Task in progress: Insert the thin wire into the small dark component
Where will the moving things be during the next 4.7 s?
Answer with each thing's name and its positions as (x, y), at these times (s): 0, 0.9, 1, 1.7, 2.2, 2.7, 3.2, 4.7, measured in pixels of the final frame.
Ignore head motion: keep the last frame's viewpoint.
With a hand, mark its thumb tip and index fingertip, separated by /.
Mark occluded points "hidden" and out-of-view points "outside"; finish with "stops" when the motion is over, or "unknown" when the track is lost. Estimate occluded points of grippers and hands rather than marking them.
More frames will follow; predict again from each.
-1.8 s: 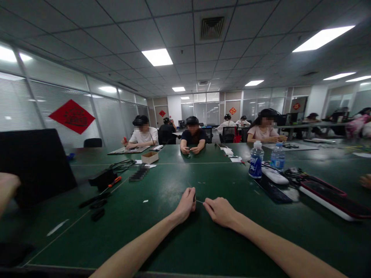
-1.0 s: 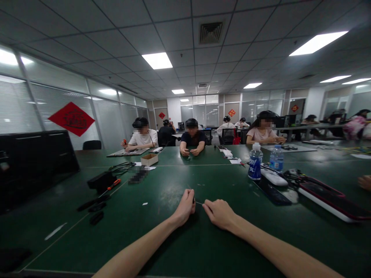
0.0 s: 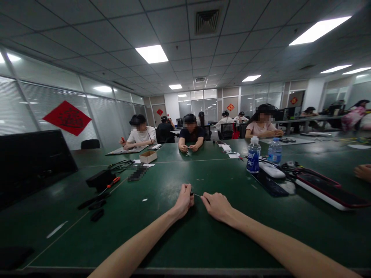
thin metal tool with black handle: (201, 197) (205, 194) (204, 195) (202, 198) (202, 198) (201, 198) (199, 200) (206, 187)
right hand: (203, 198)/(205, 203) (206, 195)/(208, 200) (205, 196)/(207, 202) (204, 202)/(202, 201) (203, 203)/(202, 200) (203, 202)/(200, 199) (203, 205)/(198, 200) (207, 188)/(208, 194)

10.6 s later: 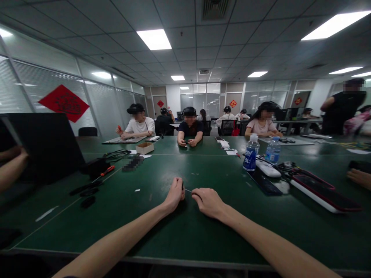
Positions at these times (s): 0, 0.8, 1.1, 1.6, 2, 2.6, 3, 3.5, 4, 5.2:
thin metal tool with black handle: (192, 192) (192, 192) (192, 192) (192, 192) (192, 193) (192, 193) (192, 193) (192, 192) (207, 178) (196, 193)
right hand: (194, 195)/(192, 194) (194, 196)/(192, 195) (194, 196)/(192, 195) (194, 197)/(192, 194) (194, 196)/(192, 195) (194, 197)/(193, 196) (194, 196)/(193, 195) (194, 194)/(193, 194) (205, 181)/(204, 185) (198, 197)/(194, 195)

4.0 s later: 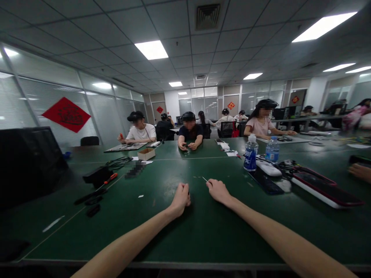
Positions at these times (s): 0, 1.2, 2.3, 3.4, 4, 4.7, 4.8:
thin metal tool with black handle: (208, 181) (197, 197) (193, 199) (225, 173) (219, 173) stops
right hand: (206, 185)/(206, 188) (200, 201)/(195, 199) (195, 196)/(192, 199) (221, 175)/(223, 176) (214, 179)/(219, 177) (217, 180)/(219, 178) (218, 180)/(219, 178)

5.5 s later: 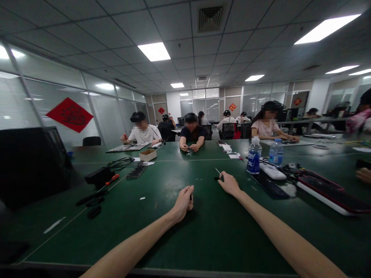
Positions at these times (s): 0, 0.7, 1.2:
small dark component: (191, 198) (192, 188) (217, 179)
left hand: (193, 188)/(193, 194) (201, 188)/(200, 188) (221, 184)/(218, 179)

